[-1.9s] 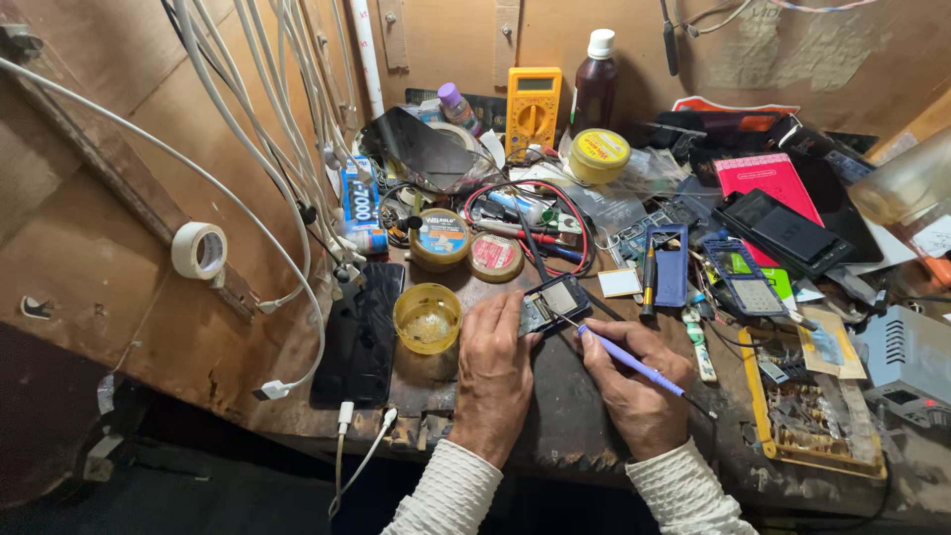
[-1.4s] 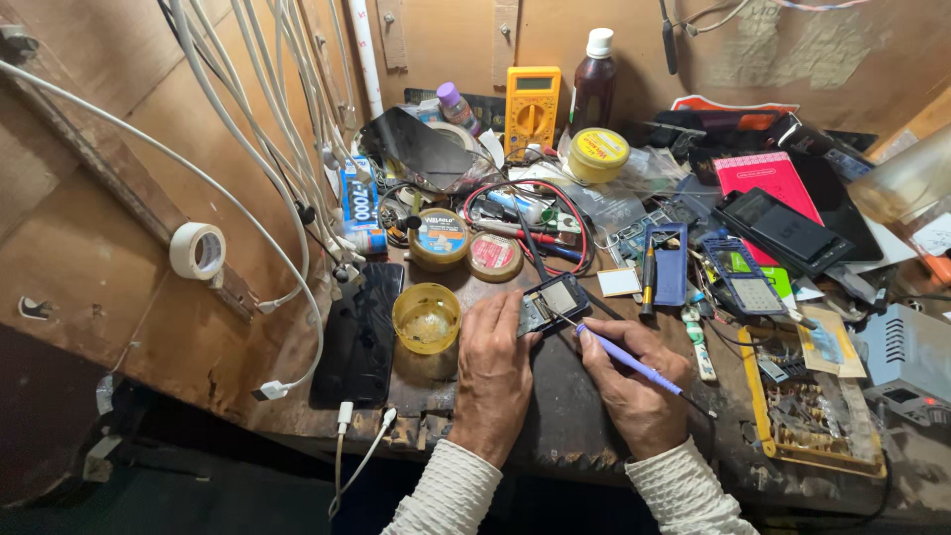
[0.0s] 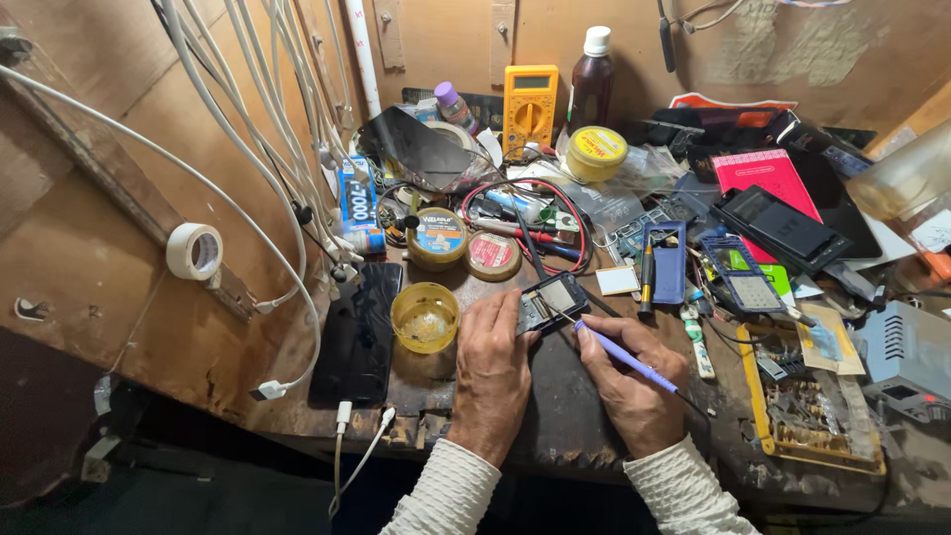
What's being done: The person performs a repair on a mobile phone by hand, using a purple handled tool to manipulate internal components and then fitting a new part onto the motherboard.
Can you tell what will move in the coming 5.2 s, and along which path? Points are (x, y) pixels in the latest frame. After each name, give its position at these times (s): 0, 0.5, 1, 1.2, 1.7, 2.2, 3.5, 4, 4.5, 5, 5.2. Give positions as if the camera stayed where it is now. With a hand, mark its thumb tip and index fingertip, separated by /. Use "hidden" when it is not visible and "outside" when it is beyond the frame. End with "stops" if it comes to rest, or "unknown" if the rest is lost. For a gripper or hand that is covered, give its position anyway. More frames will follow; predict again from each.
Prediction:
purple-handled soldering iron: (621, 355) (619, 355) (619, 356) (625, 354) (694, 350) (712, 353) (609, 327) (588, 321) (599, 323) stops
opened black mobile phone: (551, 302) (550, 302) (550, 303) (550, 303) (553, 307) (518, 316) (547, 309) (544, 309) (552, 312) stops
small white-backed replacement screen: (618, 281) (618, 281) (618, 281) (618, 281) (618, 281) hidden (513, 309) (515, 305) (521, 298) stops
left hand: (530, 335)/(514, 288) (529, 334)/(514, 288) (528, 334)/(514, 289) (529, 336)/(513, 289) (541, 333)/(518, 286) (618, 279)/(618, 267) (525, 312)/(522, 292) (533, 311)/(520, 293) (534, 301)/(523, 286) (533, 303)/(524, 287) (531, 297)/(514, 285)
right hand: (582, 334)/(586, 318) (581, 335)/(585, 319) (582, 336)/(585, 318) (587, 333)/(593, 317) (672, 314)/(674, 302) (699, 313)/(708, 300) (579, 300)/(573, 273) (562, 318)/(560, 279) (559, 328)/(566, 281) stops

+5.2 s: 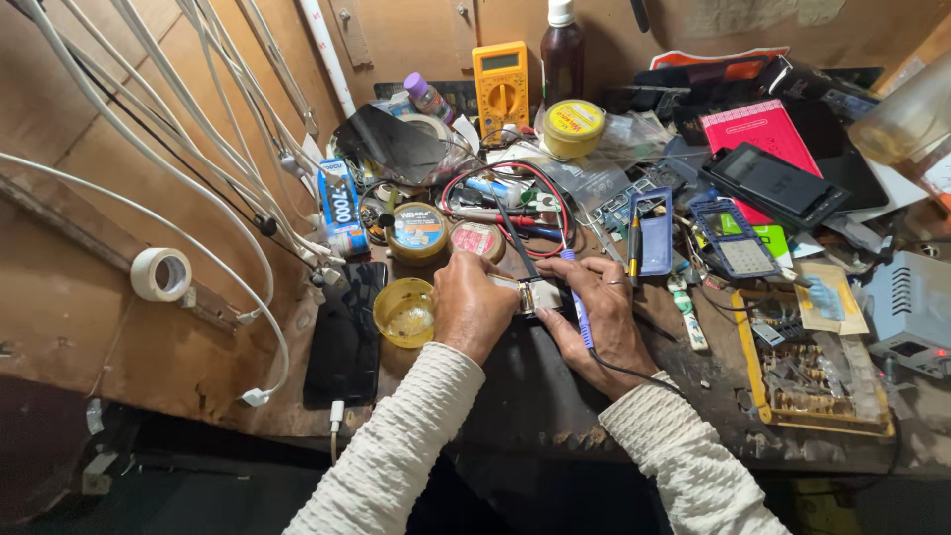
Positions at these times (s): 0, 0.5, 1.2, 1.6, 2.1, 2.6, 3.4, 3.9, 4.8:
purple-handled soldering iron: (580, 303) (582, 307) (593, 297) (600, 289) (598, 290) (604, 303) stops
left hand: (511, 285)/(494, 274) (500, 283)/(500, 281) (521, 290)/(517, 277) (521, 286)/(519, 276) (528, 288)/(521, 278) (516, 292)/(507, 280) stops
right hand: (541, 317)/(543, 268) (544, 317)/(545, 267) (530, 292)/(542, 262) (540, 290)/(553, 264) (539, 292)/(558, 267) (552, 291)/(573, 270) stops

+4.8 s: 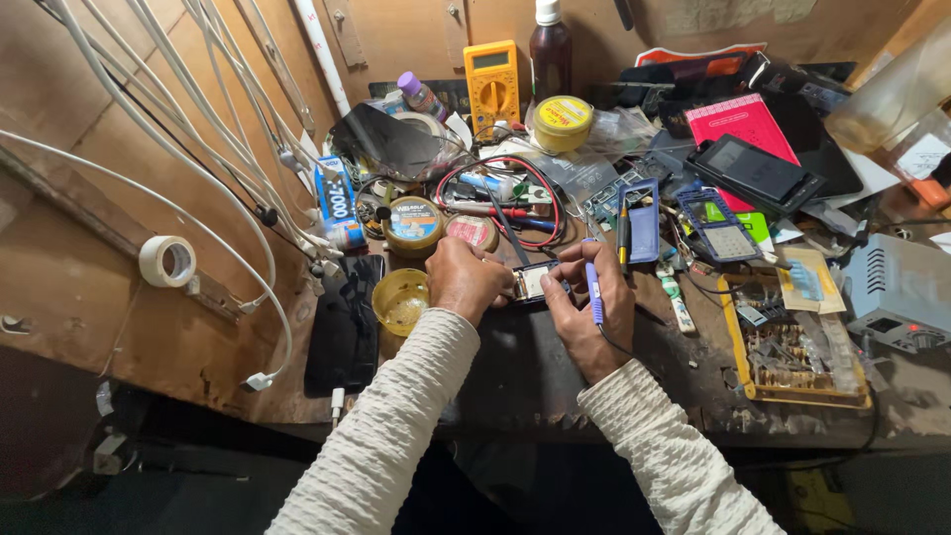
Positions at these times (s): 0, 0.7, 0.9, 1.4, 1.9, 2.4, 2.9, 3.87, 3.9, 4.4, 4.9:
purple-handled soldering iron: (594, 290) (595, 290) (596, 289) (596, 290) (627, 294) (618, 311) (609, 312) stops
right hand: (544, 277)/(565, 258) (545, 276)/(566, 257) (545, 276)/(566, 257) (547, 272)/(566, 257) (609, 260)/(589, 236) (574, 299)/(572, 286) (565, 303)/(563, 289) stops

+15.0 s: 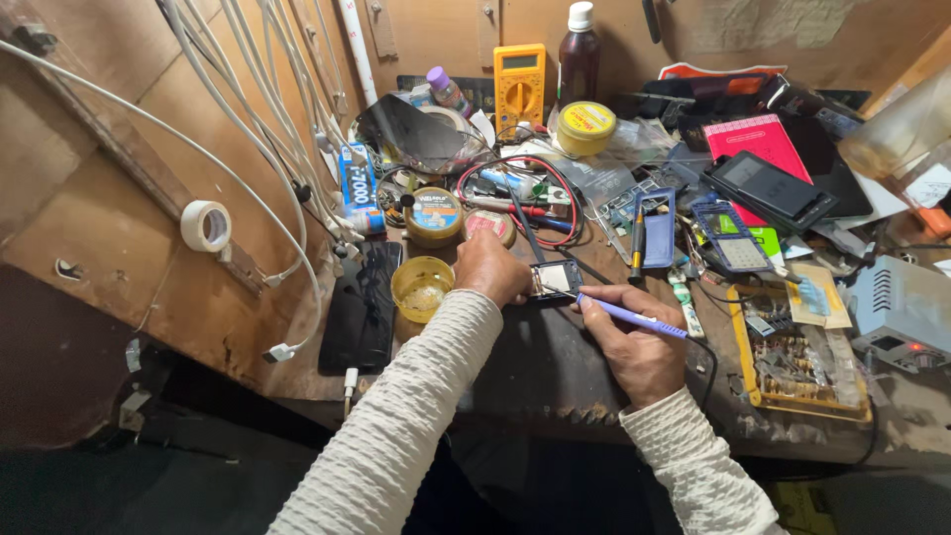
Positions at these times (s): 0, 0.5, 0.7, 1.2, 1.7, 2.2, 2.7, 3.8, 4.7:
purple-handled soldering iron: (629, 315) (627, 315) (628, 315) (626, 314) (627, 313) (626, 312) (625, 313) (656, 310) (669, 310)
left hand: (527, 280)/(508, 274) (526, 278)/(506, 267) (526, 280)/(507, 270) (529, 281)/(508, 267) (526, 278)/(507, 269) (524, 273)/(508, 267) (525, 276)/(507, 266) (528, 272)/(526, 246) (553, 294)/(550, 232)
right hand: (584, 304)/(582, 291) (584, 303)/(582, 291) (583, 303)/(582, 290) (583, 302)/(581, 289) (585, 302)/(583, 288) (584, 301)/(582, 287) (583, 300)/(581, 288) (617, 286)/(618, 274) (635, 283)/(633, 272)

